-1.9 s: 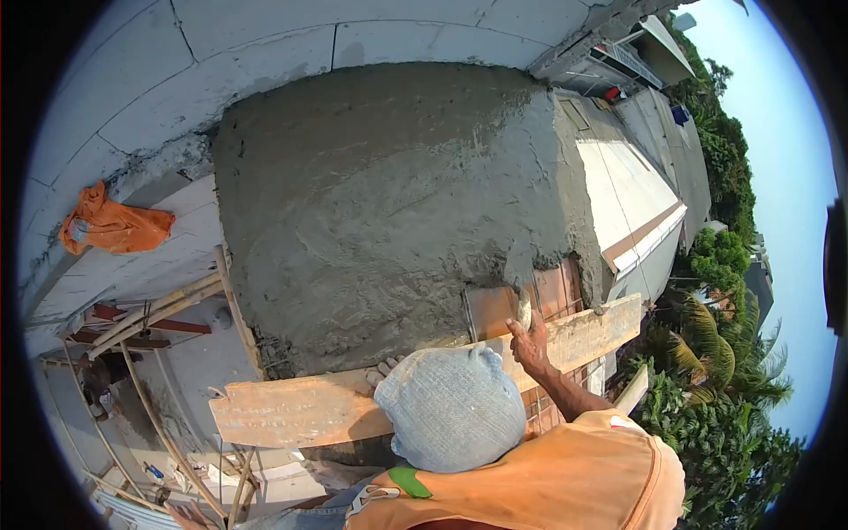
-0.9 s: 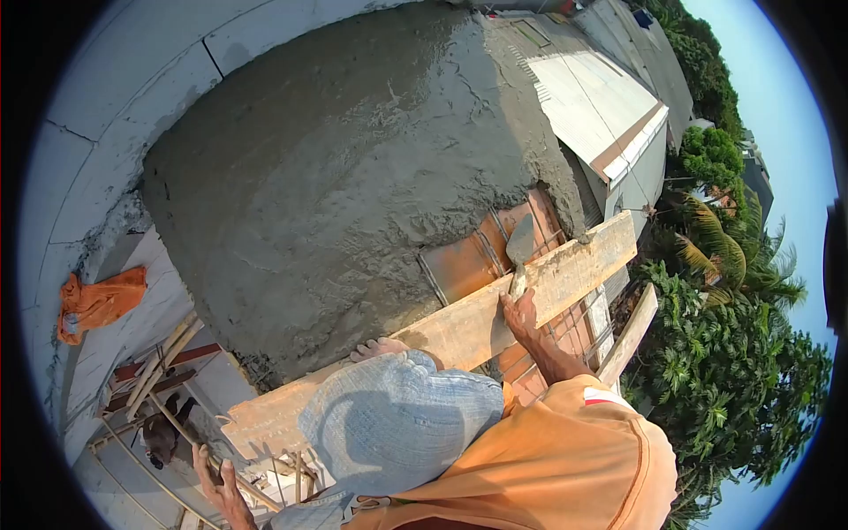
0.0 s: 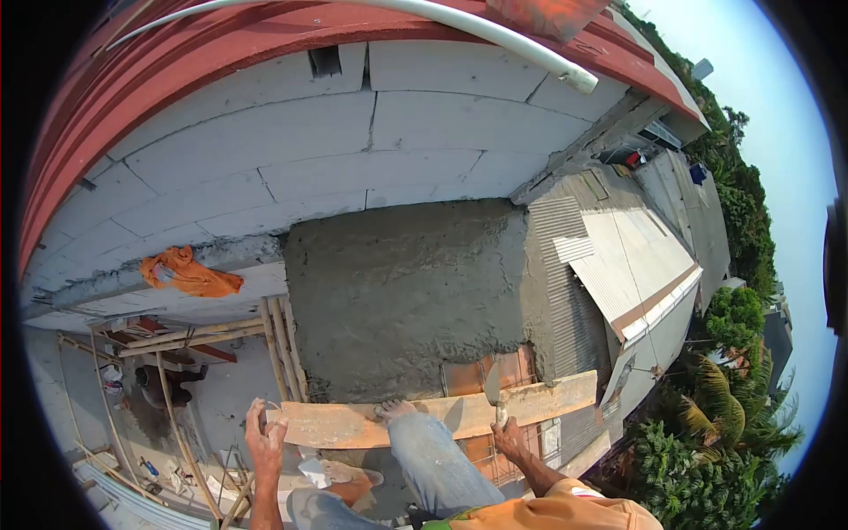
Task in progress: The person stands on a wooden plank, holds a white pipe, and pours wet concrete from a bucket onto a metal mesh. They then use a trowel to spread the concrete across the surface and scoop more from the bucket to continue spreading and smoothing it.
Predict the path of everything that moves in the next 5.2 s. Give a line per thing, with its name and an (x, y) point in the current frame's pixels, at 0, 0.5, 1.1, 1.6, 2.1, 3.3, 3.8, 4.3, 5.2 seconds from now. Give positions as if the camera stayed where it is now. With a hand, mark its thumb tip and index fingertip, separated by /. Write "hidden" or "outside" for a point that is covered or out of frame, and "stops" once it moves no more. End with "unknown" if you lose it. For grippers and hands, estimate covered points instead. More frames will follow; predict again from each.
metal trowel with pale handle: (494, 392) (525, 423) (521, 449) (523, 439) (538, 449) (509, 500) (508, 497) (525, 494) outside
left hand: (282, 419)/(263, 399) (336, 63)/(320, 1) (340, 52)/(345, 34) (313, 55)/(318, 37) (303, 56)/(324, 34) (310, 59)/(319, 39) (303, 64)/(298, 45) (325, 62)/(320, 36) (388, 83)/(397, 43)
right hand: (493, 423)/(505, 423) (531, 455)/(540, 450) (526, 478)/(536, 475) (529, 466)/(536, 463) (546, 472)/(553, 471) (501, 522)/(505, 527) (501, 515)/(510, 520) (521, 514)/(529, 517) outside

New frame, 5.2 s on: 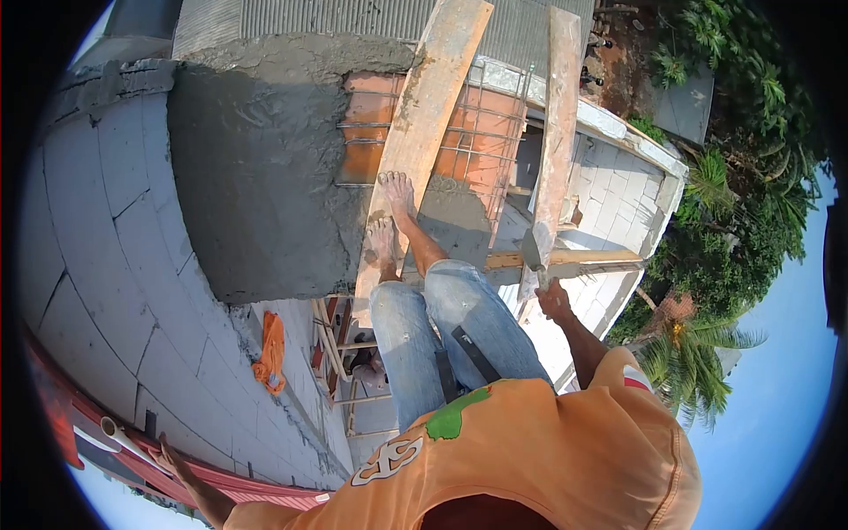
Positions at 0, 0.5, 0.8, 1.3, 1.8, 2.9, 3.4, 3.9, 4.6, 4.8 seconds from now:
metal trowel with pale handle: (534, 257) (489, 235) (433, 142) (421, 119) (421, 119) (421, 119) (421, 119) (421, 119) (421, 119) hidden
long white PVC pipe: (135, 448) (135, 448) (135, 448) (135, 448) (135, 448) hidden hidden (217, 513) (200, 498) outside
left hand: (157, 430)/(134, 430) (159, 432)/(145, 429) (161, 431)/(152, 426) (156, 426)/(146, 423) (155, 435)/(149, 439) unknown
right hand: (536, 289)/(547, 285) (484, 254)/(493, 250) (434, 171)/(447, 167) (414, 158)/(431, 146) (469, 247)/(473, 226) unknown

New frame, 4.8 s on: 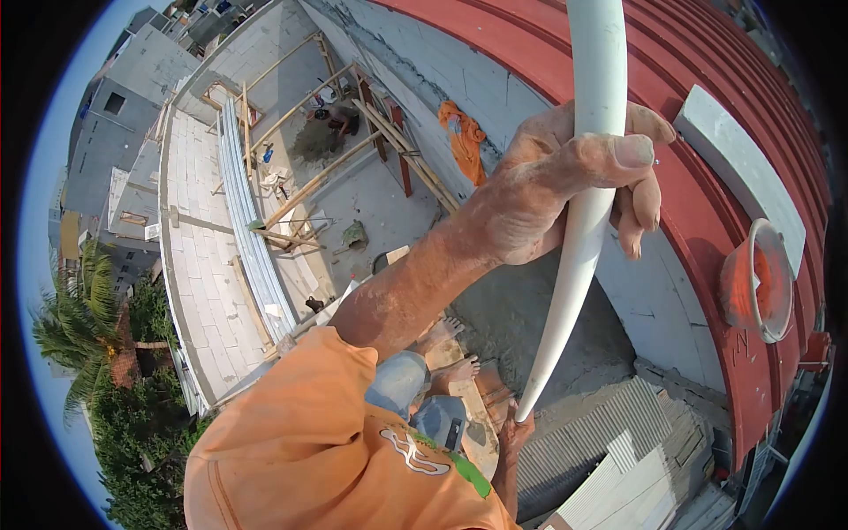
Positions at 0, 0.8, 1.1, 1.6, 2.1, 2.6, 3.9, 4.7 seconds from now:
long white PVC pipe: (598, 139) (100, 162) (83, 207) (121, 253) (109, 257) (115, 260) (106, 306) (99, 349)
right hand: (512, 402)/(516, 404) (514, 417)/(540, 403) (527, 441)/(545, 432) (536, 438)/(553, 431) (528, 399)/(543, 390) (528, 392)/(540, 385) (542, 310)/(557, 299) (486, 297)/(499, 285)

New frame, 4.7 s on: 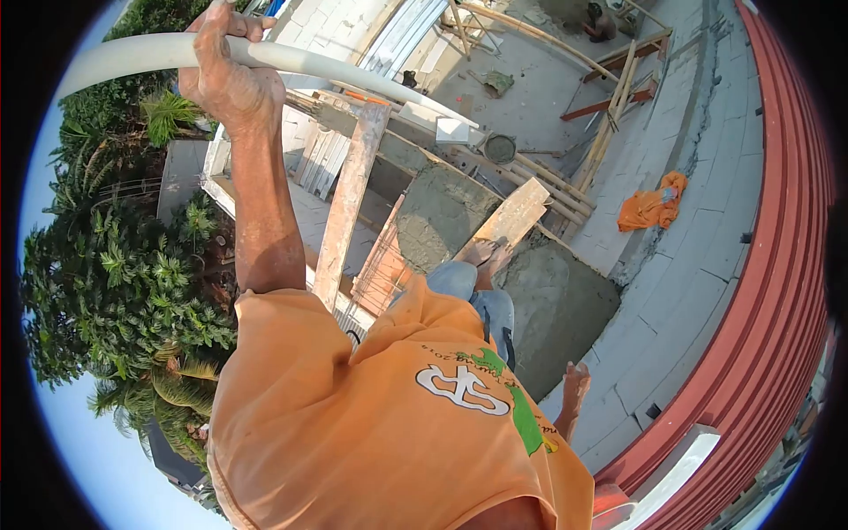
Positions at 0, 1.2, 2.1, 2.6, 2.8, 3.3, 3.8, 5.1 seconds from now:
long white PVC pipe: (228, 50) (129, 245) (163, 259) (193, 220) (222, 152) (376, 107) (534, 183) (588, 171)
left hand: (213, 16)/(230, 6) (110, 235)/(130, 225) (141, 251)/(159, 248) (204, 192)/(207, 203) (241, 160)/(246, 162) (368, 113)/(359, 106) (570, 238)/(542, 187) (376, 367)/(368, 360)
right hand: (570, 361)/(578, 359) (582, 329)/(594, 324) (555, 310)/(569, 304) (424, 240)/(433, 207) (364, 203)/(366, 162) (375, 194)/(357, 181) (520, 190)/(525, 184) (575, 180)/(581, 168)

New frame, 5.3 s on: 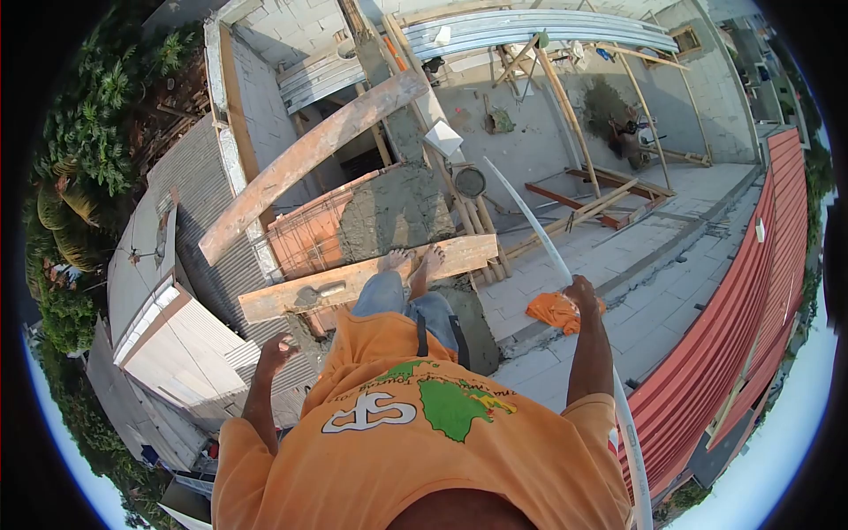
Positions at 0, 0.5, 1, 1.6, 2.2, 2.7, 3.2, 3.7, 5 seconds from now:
long white PVC pipe: (575, 289) (570, 279) (571, 273) (591, 282) (625, 291) (631, 284) (609, 256) (569, 293) (593, 317)
dark bucket of wet concrete: (469, 182) (469, 182) (469, 182) (469, 182) (469, 182) (469, 182) (469, 182) (455, 183) (460, 225)
left hand: (299, 348)/(290, 334) (297, 356)/(288, 344) (297, 353)/(287, 341) (299, 347)/(290, 335) (304, 340)/(296, 327) (358, 288)/(356, 267) (573, 266)/(578, 228) (561, 287)/(554, 280) (629, 362)/(623, 345)
right hand: (563, 288)/(570, 281) (564, 276)/(566, 273) (566, 270)/(568, 268) (582, 280)/(587, 272) (624, 299)/(627, 297) (632, 296)/(635, 285) (619, 262)/(619, 258) (586, 319)/(587, 290) (513, 240)/(526, 237)

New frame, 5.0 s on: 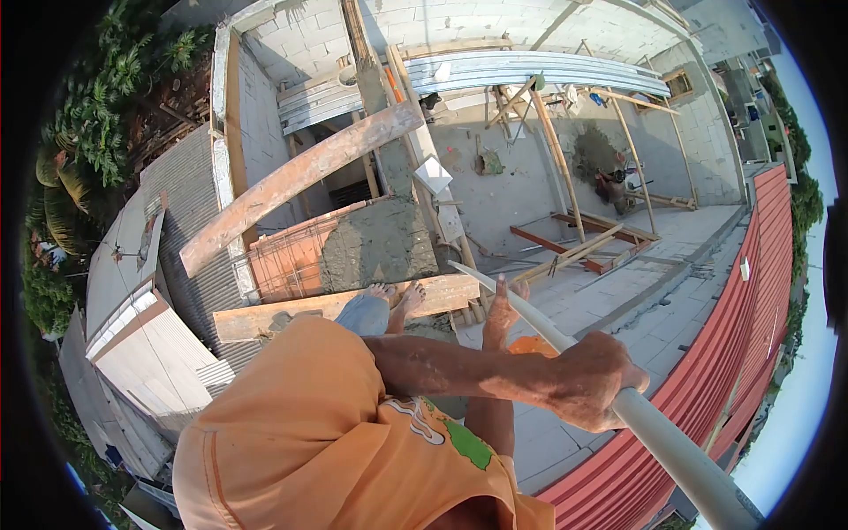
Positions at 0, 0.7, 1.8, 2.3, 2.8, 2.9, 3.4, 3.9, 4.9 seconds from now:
long white PVC pipe: (583, 360) (654, 335) hidden hidden (80, 304) (90, 314) (101, 322) (119, 298) (114, 257)
dark bucket of wet concrete: (447, 260) (452, 247) (434, 241) (331, 279) (288, 292) (287, 295) (291, 277) (298, 272) (299, 270)
left hand: (624, 406)/(618, 389) (513, 316)/(514, 250) unknown
right hand: (499, 279)/(513, 277) (638, 290)/(629, 299) (501, 316)/(561, 265) (204, 316)/(217, 302) (175, 338)/(179, 310) (175, 337)/(180, 311) (294, 262)/(297, 235) (451, 293)/(456, 280) (471, 334)/(471, 327)

